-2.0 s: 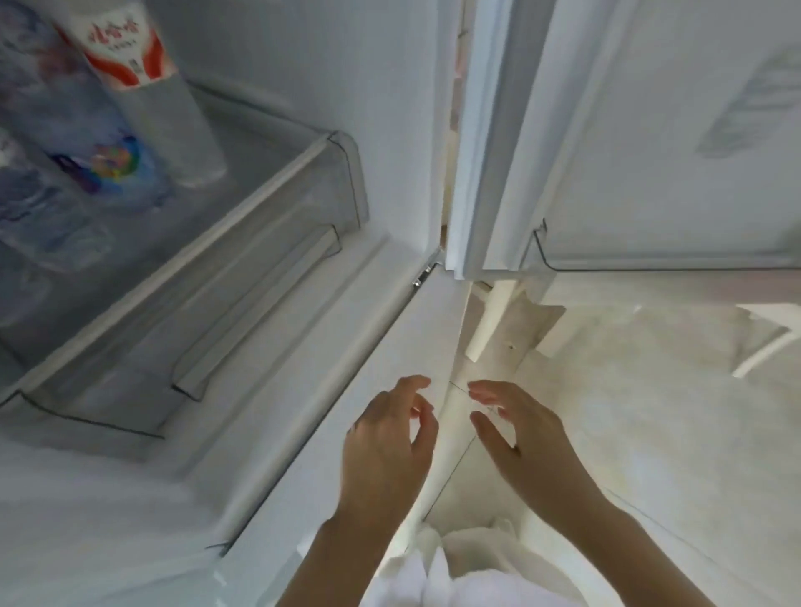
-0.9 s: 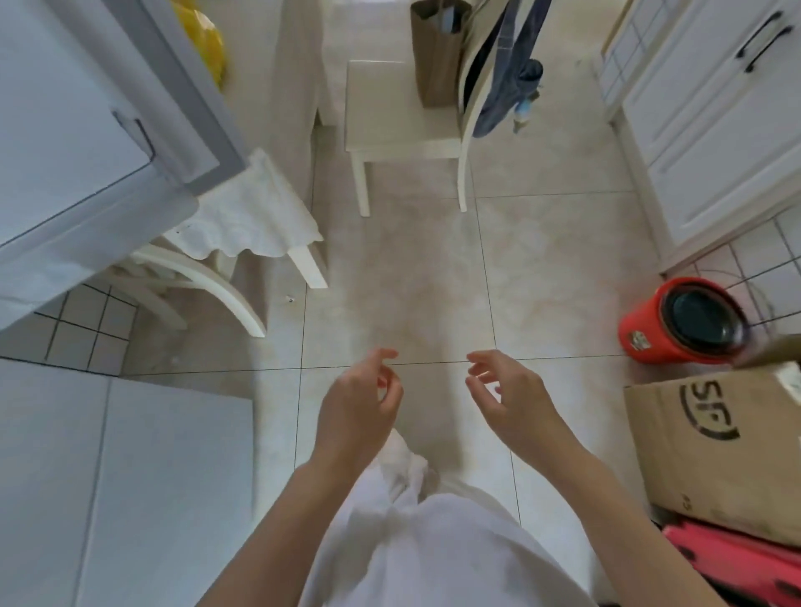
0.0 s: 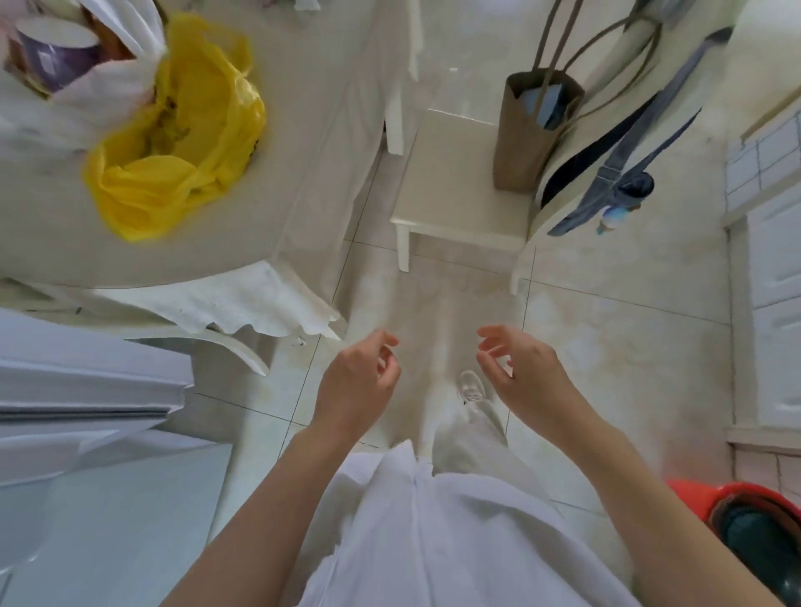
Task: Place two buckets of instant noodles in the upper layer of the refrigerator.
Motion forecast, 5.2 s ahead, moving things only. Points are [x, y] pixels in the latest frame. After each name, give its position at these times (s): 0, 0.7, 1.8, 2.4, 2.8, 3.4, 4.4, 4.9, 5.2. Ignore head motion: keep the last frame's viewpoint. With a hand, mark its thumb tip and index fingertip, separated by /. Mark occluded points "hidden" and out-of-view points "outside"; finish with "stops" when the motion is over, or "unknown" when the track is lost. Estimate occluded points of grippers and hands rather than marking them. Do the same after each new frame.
purple instant noodle bucket: [58, 53] [58, 53] [58, 53] [58, 53] [56, 49] [56, 22] outside outside outside
red instant noodle bucket: hidden hidden outside outside outside outside [9, 43] outside outside
left hand: [391, 357]/[398, 345] [320, 247]/[319, 239] [132, 94]/[130, 92] [58, 22]/[49, 18] [26, 34]/[25, 66] outside/[39, 20] [35, 76]/[19, 58] [5, 41]/[8, 43] [21, 18]/[29, 26]
right hand: [479, 352]/[477, 332] [401, 162]/[392, 155] [182, 52]/[175, 54] [92, 13]/[83, 14] [90, 44]/[45, 23] [50, 29]/outside outside outside outside

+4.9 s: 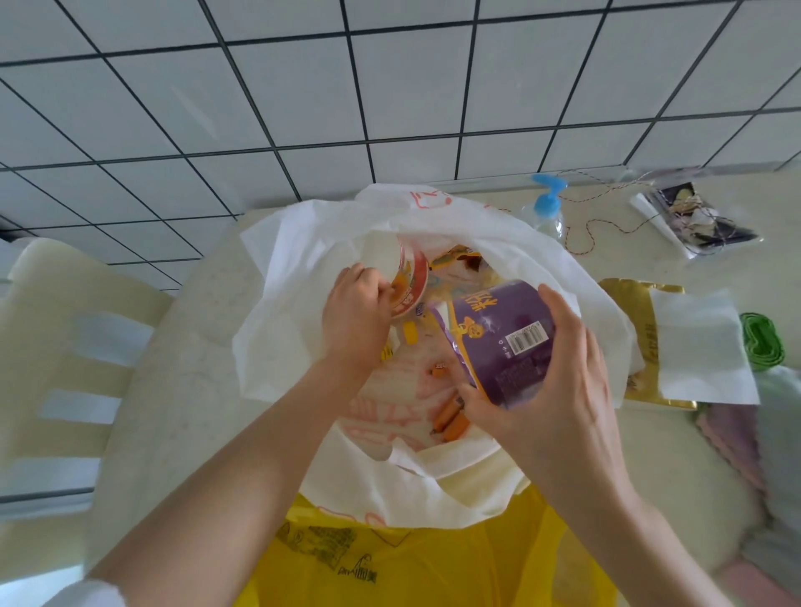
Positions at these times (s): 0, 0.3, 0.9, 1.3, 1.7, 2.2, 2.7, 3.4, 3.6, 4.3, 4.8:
purple instant noodle bucket: [498, 342] [518, 343] [528, 380] [524, 384] [517, 424] outside outside outside outside outside outside
red instant noodle bucket: [394, 274] [386, 320] [434, 383] [413, 374] [328, 547] outside hidden hidden hidden hidden hidden
left hand: [385, 289]/[382, 296] [386, 355]/[383, 364] [462, 430]/[450, 329] [465, 432]/[408, 302] outside/[245, 412] outside unknown
right hand: [459, 390]/[539, 290] [468, 400]/[569, 288] [493, 438]/[574, 348] [491, 442]/[568, 348] [459, 520]/[560, 401] outside unknown

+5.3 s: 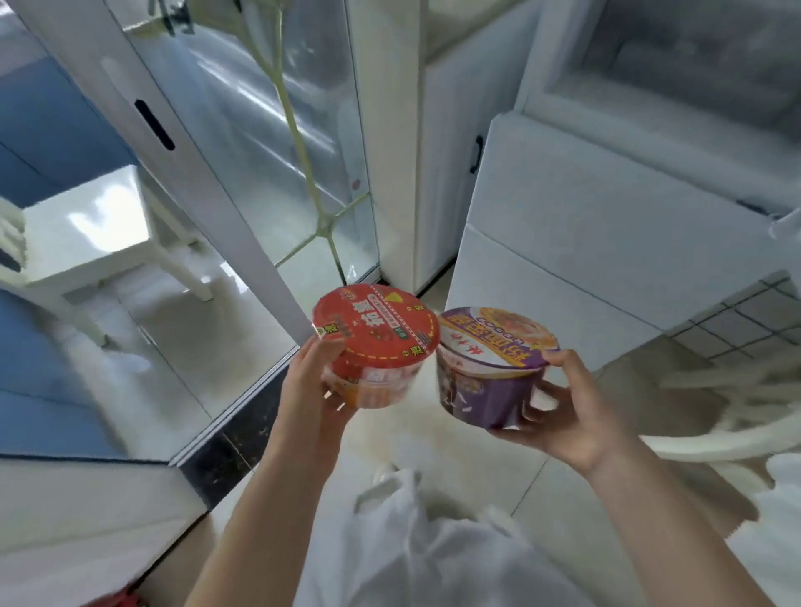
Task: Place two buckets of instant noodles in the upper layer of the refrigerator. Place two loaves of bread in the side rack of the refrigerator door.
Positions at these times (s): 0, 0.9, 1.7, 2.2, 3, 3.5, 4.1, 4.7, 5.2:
purple instant noodle bucket: [493, 365] [735, 55] outside hidden hidden outside outside outside outside
red instant noodle bucket: [373, 343] outside outside outside outside outside outside outside outside
left hand: [347, 341]/[347, 334] outside outside outside outside outside outside outside outside
right hand: [535, 360]/[515, 369] [794, 52]/[754, 75] outside unknown

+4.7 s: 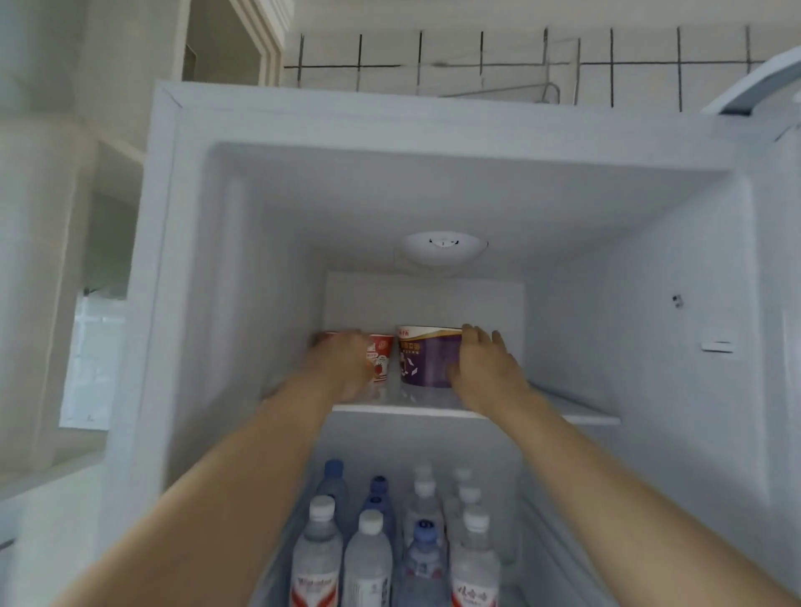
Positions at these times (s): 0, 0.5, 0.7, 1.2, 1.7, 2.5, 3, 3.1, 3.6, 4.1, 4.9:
left hand: [370, 367]/[366, 347] [393, 442]/[400, 416] [412, 558]/[425, 502] unknown
right hand: [460, 363]/[469, 328] [474, 425]/[477, 379] [518, 570]/[510, 482] unknown

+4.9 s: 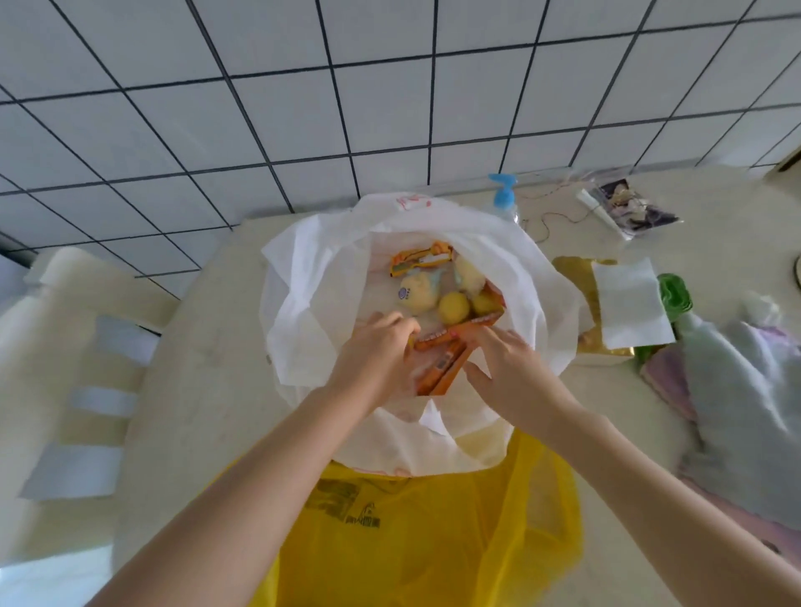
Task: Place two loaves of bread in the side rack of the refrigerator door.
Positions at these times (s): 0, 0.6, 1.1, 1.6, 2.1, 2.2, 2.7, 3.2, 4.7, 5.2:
round bread in clear wrapper: [418, 292] [418, 285] [414, 296] [364, 358] outside outside hidden hidden hidden hidden
round bread in clear wrapper: [468, 274] [465, 265] [461, 259] [421, 328] outside outside hidden hidden hidden hidden
left hand: [408, 345]/[417, 328] [423, 305]/[442, 269] [412, 321]/[428, 294] [395, 386]/[385, 332] outside unknown
right hand: [467, 361]/[465, 343] [477, 296]/[454, 266] [465, 276]/[445, 257] [458, 336]/[435, 305] outside unknown

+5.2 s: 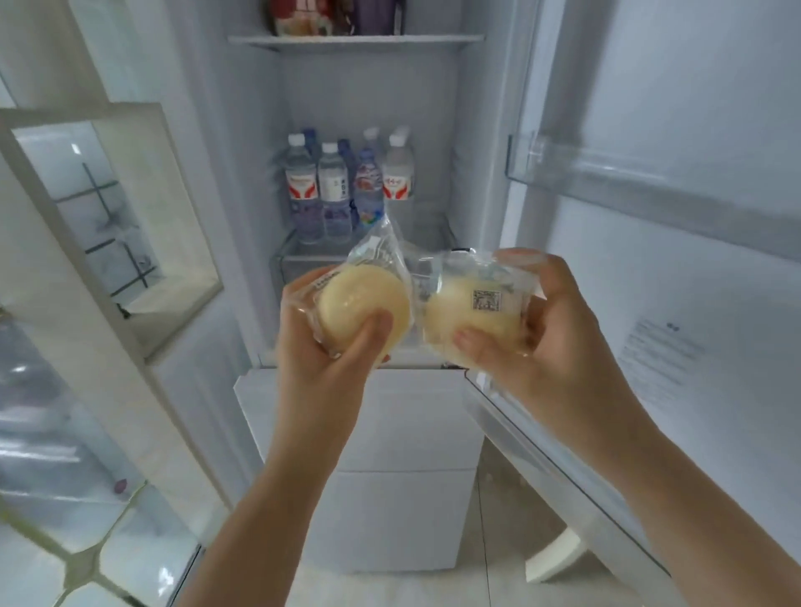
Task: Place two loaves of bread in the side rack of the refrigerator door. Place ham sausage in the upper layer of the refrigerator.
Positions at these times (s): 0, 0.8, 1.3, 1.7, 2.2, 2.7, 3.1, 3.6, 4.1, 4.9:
round bread in clear wrapper: [363, 308] [521, 31] [583, 109] [581, 127] [608, 137] [600, 129] [592, 137] [589, 141] [589, 141] hidden
round bread in clear wrapper: [473, 320] outside [747, 105] [711, 135] [762, 154] [778, 153] [725, 168] [717, 161] [717, 161] hidden
left hand: [389, 314]/[346, 270] [535, 22]/outside [593, 104]/[609, 48] [608, 82]/[623, 59] [629, 158]/[676, 88] [621, 123]/[687, 39] [587, 122]/[624, 90] [576, 178]/[615, 149] outside outside
right hand: [453, 335]/[488, 260] outside [712, 91]/[780, 5] [689, 89]/[721, 81] [765, 93]/[748, 62] [795, 77]/[769, 69] [786, 73]/[749, 96] [705, 206]/[717, 156] outside outside

